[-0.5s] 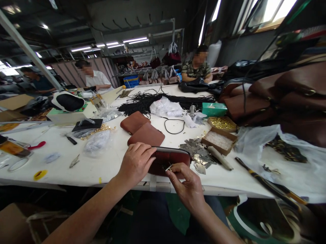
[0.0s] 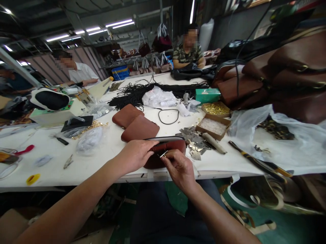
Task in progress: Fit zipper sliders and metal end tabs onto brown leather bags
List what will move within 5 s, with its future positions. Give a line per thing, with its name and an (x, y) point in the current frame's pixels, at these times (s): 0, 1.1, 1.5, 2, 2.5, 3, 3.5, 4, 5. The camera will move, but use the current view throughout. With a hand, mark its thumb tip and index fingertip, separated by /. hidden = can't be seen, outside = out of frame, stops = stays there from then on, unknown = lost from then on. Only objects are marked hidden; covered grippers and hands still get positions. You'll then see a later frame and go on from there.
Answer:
brown leather zip bag: (163, 150) (159, 164) (160, 164) (162, 165) (164, 163) (161, 190) (157, 214) (151, 219) (149, 171)
gold metal clasp: (164, 154) (164, 155) (166, 154) (167, 155) (166, 153) (161, 171) (157, 180) (153, 181) hidden
left hand: (153, 151)/(160, 143) (158, 158)/(159, 158) (159, 156)/(158, 158) (162, 156)/(160, 158) (163, 161)/(166, 157) (157, 172)/(160, 167) (155, 183)/(157, 176) (154, 186)/(159, 175) (149, 189)/(152, 186)
right hand: (164, 158)/(164, 159) (167, 157)/(170, 162) (167, 157)/(170, 163) (169, 157)/(171, 162) (168, 156)/(170, 160) (164, 168)/(164, 163) (163, 172)/(163, 164) (158, 184)/(151, 181) (156, 179)/(158, 183)

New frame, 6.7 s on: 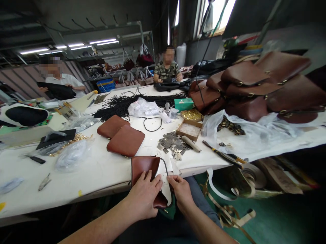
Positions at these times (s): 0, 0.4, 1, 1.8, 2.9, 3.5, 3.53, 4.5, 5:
small metal backing plate: hidden hidden (165, 167) (160, 179) (163, 179) (161, 180) stops
hand tool with wrapped handle: (191, 144) (191, 144) (191, 144) (191, 144) (191, 144) (188, 144) (185, 147) (168, 161) (170, 165)
left hand: (161, 209)/(165, 182) (157, 210)/(163, 183) (155, 209)/(160, 185) (155, 208)/(160, 185) (156, 209)/(162, 183) (155, 209)/(161, 185) (155, 209)/(161, 186) (155, 207)/(159, 185) (157, 205)/(160, 185)
right hand: (167, 177)/(168, 182) (177, 151)/(177, 150) (165, 164)/(166, 161) (161, 178)/(163, 177) (167, 170)/(166, 169) (185, 143)/(183, 141) (184, 144)/(181, 143) (155, 158)/(160, 168) (154, 166)/(158, 174)

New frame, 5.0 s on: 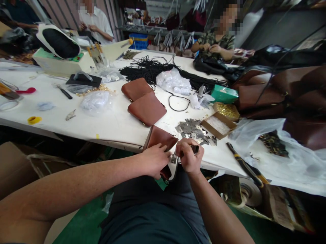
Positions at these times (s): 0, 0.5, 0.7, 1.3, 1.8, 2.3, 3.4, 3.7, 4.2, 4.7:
brown leather zip bag: (161, 148) (164, 151) (164, 153) (193, 185) (184, 180) (182, 176) (182, 179) (183, 176) (181, 182) (172, 178)
small metal backing plate: (173, 159) (176, 161) (178, 162) (182, 165) (170, 161) (168, 157) (170, 156) (168, 156) (169, 159) (172, 163)
hand tool with wrapped handle: (192, 149) (181, 172) (183, 170) (192, 152) (175, 146) (174, 143) (183, 151) (181, 154) (179, 150) (203, 127)
white tape strip: (216, 189) (216, 189) (216, 189) (216, 189) (216, 189) (216, 189) (216, 189) (216, 189) (216, 189) (230, 170)
left hand: (163, 176)/(171, 161) (162, 183)/(175, 163) (166, 191)/(178, 163) (178, 178)/(177, 170) (174, 176)/(168, 166) (173, 171)/(168, 164) (173, 168)/(167, 164) (173, 167)/(165, 164) (173, 168)/(167, 165) (165, 173)/(163, 165)
right hand: (178, 143)/(178, 152) (176, 169)/(175, 172) (176, 170)/(174, 167) (196, 174)/(192, 165) (174, 157)/(175, 154) (170, 151)/(172, 147) (178, 143)/(180, 147) (176, 146)/(178, 150) (179, 141)/(180, 146) (229, 160)/(224, 159)

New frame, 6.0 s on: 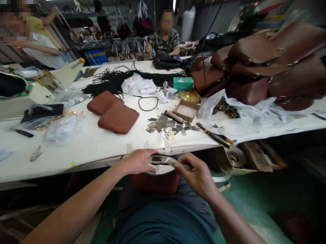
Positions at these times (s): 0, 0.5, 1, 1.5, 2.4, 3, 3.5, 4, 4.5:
brown leather zip bag: (156, 176) (149, 180) (150, 179) (152, 181) (159, 181) (162, 180) (157, 176) (158, 177) (159, 178)
white tape strip: (196, 171) (195, 172) (197, 173) (200, 175) (203, 152) (212, 183) (208, 182) (208, 181) (216, 179)
left hand: (154, 172)/(159, 154) (154, 168)/(157, 157) (158, 162)/(157, 160) (158, 163)/(157, 163) (162, 168)/(157, 172) (165, 167)/(160, 170) (160, 166)/(155, 169) stops
right hand: (176, 161)/(179, 165) (158, 161)/(161, 163) (160, 161)/(160, 161) (162, 163)/(163, 165) (206, 146)/(207, 154) (186, 158)/(187, 166) (184, 171)/(180, 171) (181, 180)/(174, 173) (190, 173)/(187, 172)

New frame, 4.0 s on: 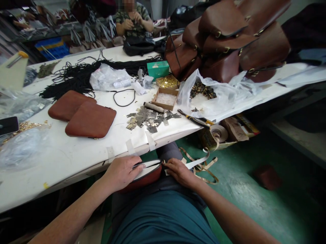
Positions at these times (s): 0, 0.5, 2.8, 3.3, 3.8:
brown leather zip bag: (143, 175) (145, 175) outside hidden hidden
white tape strip: (195, 163) (201, 161) (193, 142) stops
right hand: (169, 170)/(162, 165) (176, 161)/(173, 161) outside (219, 74)/(222, 66) (128, 137)/(125, 131)

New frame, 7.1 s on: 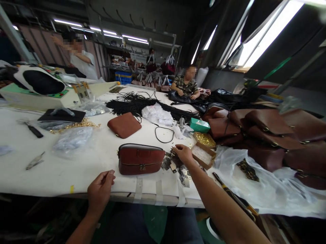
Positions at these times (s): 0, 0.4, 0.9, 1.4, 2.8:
gold metal clasp: (174, 150) (177, 176) (172, 203) (179, 203) (170, 204)
left hand: (114, 171)/(114, 174) (164, 197)/(160, 184) (173, 206)/(168, 193) (173, 203)/(175, 199) (168, 194)/(171, 192)
right hand: (173, 147)/(175, 147) (183, 172)/(181, 167) (177, 216)/(177, 198) (189, 202)/(183, 198) (173, 207)/(172, 198)

